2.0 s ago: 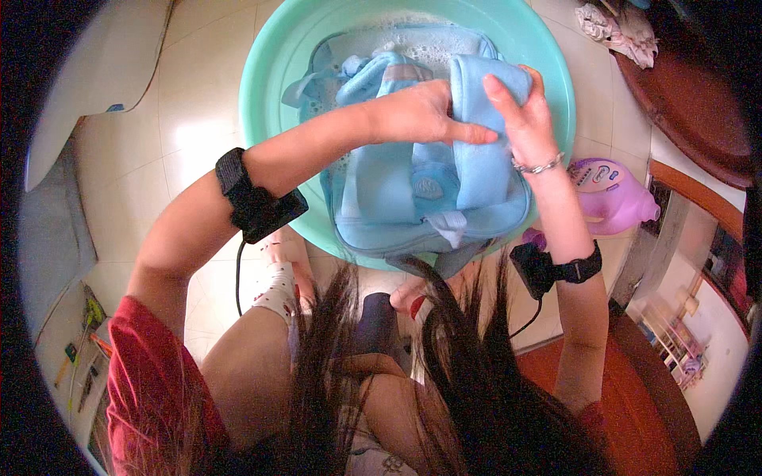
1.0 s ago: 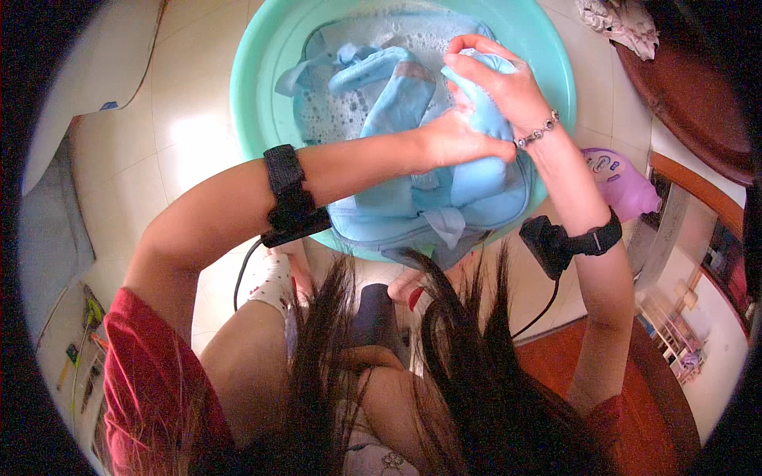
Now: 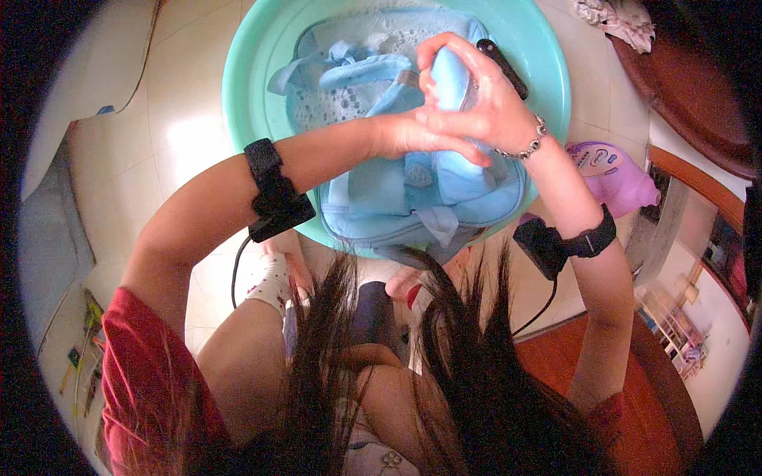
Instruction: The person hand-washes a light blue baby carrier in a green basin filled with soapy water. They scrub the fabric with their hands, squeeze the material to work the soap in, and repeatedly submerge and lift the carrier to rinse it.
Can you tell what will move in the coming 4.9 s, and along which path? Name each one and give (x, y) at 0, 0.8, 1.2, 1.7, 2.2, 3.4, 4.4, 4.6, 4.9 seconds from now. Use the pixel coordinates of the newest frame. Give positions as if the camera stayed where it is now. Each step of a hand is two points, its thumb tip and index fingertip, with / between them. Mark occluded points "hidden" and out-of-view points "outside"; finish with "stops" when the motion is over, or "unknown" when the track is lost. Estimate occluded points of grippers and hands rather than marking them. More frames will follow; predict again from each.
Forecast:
light blue backpack-style carrier: (407, 131) (405, 131) (404, 130) (400, 129) (386, 125) (394, 131) (387, 136) stops
left hand: (483, 165)/(481, 142) (492, 147)/(481, 108) (365, 99)/(388, 63) (346, 50)/(345, 39) (388, 71)/(417, 31) (428, 141)/(427, 128) (420, 168)/(428, 166) (422, 164)/(424, 160) (411, 164)/(418, 157)
right hand: (428, 119)/(417, 70) (443, 64)/(417, 38) (445, 70)/(432, 53) (386, 101)/(402, 108) (409, 141)/(416, 100) (354, 89)/(345, 72) (360, 117)/(351, 85) (367, 89)/(359, 73) (359, 93)/(347, 88)

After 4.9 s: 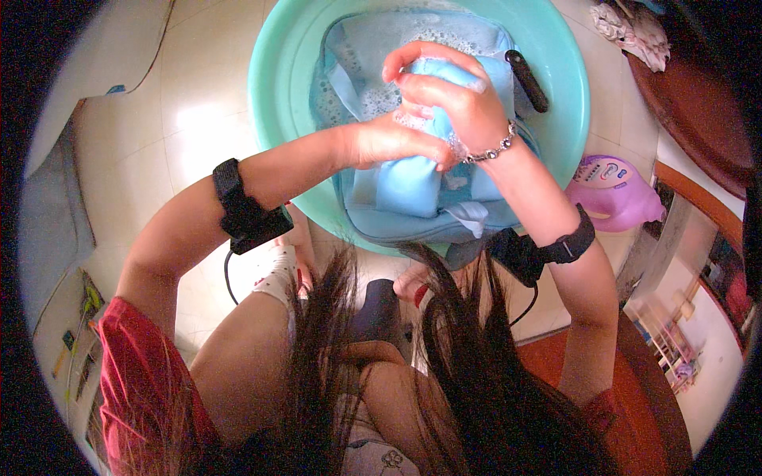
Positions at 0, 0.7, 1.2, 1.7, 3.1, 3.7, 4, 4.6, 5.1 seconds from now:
left hand: (448, 164)/(454, 157) (466, 169)/(455, 170) (469, 159)/(460, 157) (397, 75)/(444, 27) (375, 43)/(398, 28) (429, 105)/(427, 52) (425, 110)/(431, 53) (433, 117)/(408, 98) (430, 115)/(410, 96)
right hand: (406, 85)/(394, 79) (422, 80)/(389, 72) (437, 69)/(407, 59) (467, 59)/(468, 45) (481, 111)/(433, 86) (441, 135)/(455, 73) (433, 133)/(450, 75) (433, 129)/(454, 84) (431, 127)/(457, 88)

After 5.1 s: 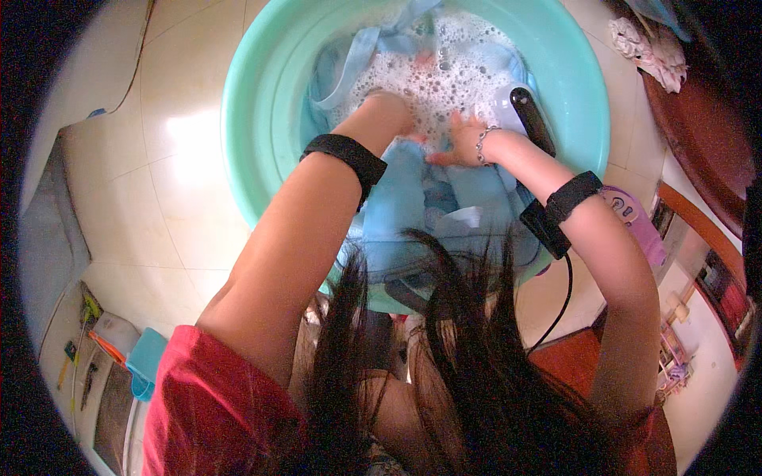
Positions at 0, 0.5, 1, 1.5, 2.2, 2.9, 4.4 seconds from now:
light blue backpack-style carrier: (429, 155) (429, 156) (428, 157) (428, 154) (426, 166) (420, 187) (421, 185)
left hand: (425, 147)/(404, 121) (400, 129)/(399, 124) (401, 129)/(397, 123) (418, 139)/(416, 117) (351, 88)/(361, 63) (397, 40)/(398, 39) (413, 23)/(404, 15)
right hand: (426, 164)/(456, 114) (426, 166)/(457, 112) (426, 170)/(457, 116) (430, 169)/(457, 110) (411, 123)/(418, 68) (466, 91)/(456, 77) (388, 143)/(433, 76)

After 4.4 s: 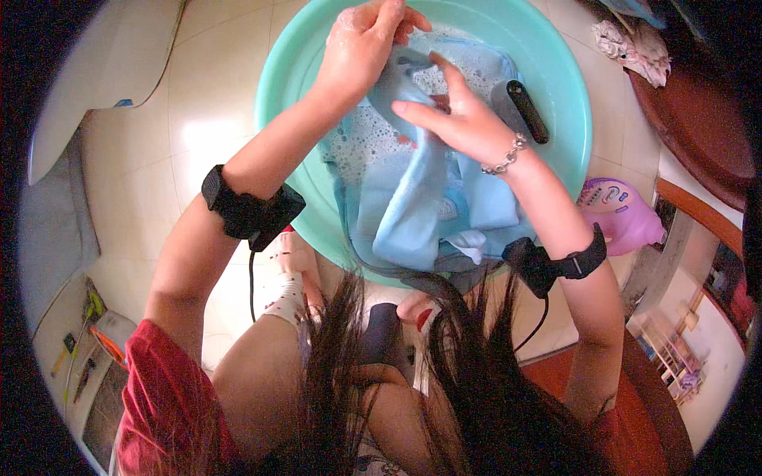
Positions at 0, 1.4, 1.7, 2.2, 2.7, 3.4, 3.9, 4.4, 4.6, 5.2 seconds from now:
left hand: (415, 23)/(409, 20) (487, 85)/(453, 41) (481, 167)/(468, 80) (482, 130)/(481, 108) (473, 150)/(456, 92) (464, 120)/(466, 111) (453, 122)/(423, 85) (455, 66)/(419, 28) (453, 42)/(425, 6) (390, 114)/(403, 49)
right hand: (398, 109)/(433, 69) (448, 119)/(464, 56) (459, 91)/(482, 75) (461, 95)/(446, 42) (419, 88)/(421, 54) (403, 49)/(408, 66) (432, 46)/(420, 38) (487, 65)/(479, 39) (482, 85)/(473, 67) (457, 120)/(476, 90)

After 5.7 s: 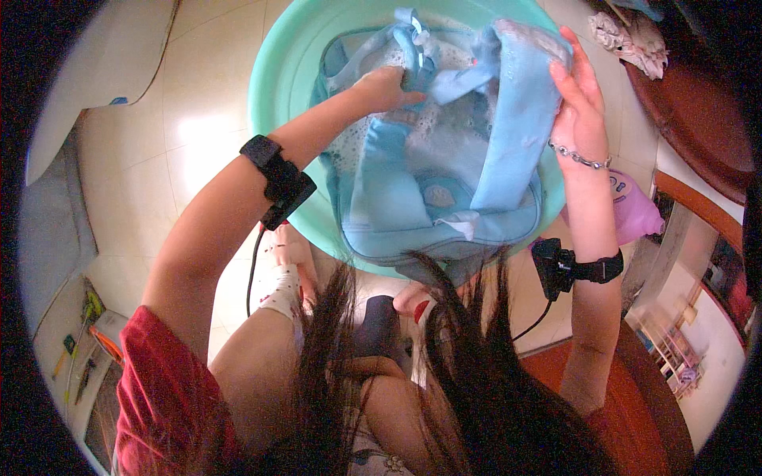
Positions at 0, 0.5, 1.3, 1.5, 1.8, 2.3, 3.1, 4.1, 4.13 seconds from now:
left hand: (422, 97)/(397, 82) (406, 99)/(391, 95) (396, 144)/(422, 71) (394, 143)/(420, 72) unknown
right hand: (557, 66)/(561, 32) (450, 111)/(465, 88) (452, 149)/(438, 66) (447, 150)/(431, 69) (440, 149)/(432, 75) (446, 130)/(449, 121) (441, 124)/(447, 125) stops

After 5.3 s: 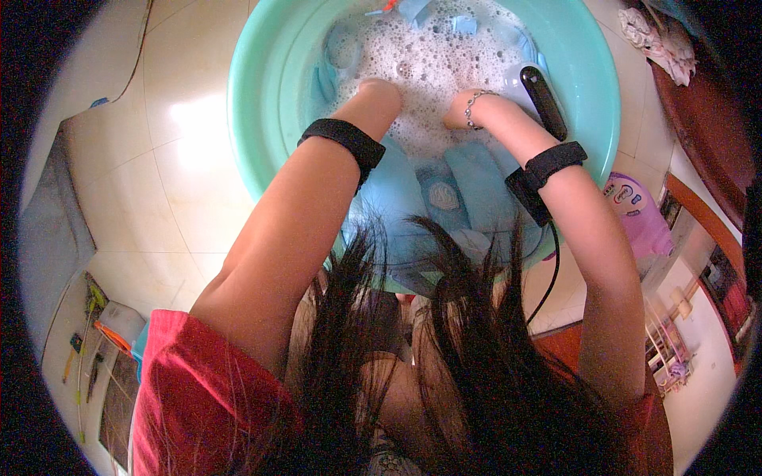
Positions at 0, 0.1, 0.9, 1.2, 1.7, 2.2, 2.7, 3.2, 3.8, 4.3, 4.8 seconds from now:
light blue backpack-style carrier: (432, 142) (425, 140) (425, 140) (426, 140) (428, 140) (423, 135) (434, 134) (445, 159) (437, 150) (442, 156) (455, 180)
right hand: (444, 121)/(449, 120) (442, 121)/(447, 120) (441, 121)/(448, 120) (445, 121)/(450, 120) (446, 120)/(455, 121) (442, 124)/(450, 124) (453, 108)/(445, 54) (495, 151)/(491, 125) (478, 160)/(483, 129) (489, 188)/(485, 127) (508, 231)/(546, 141)

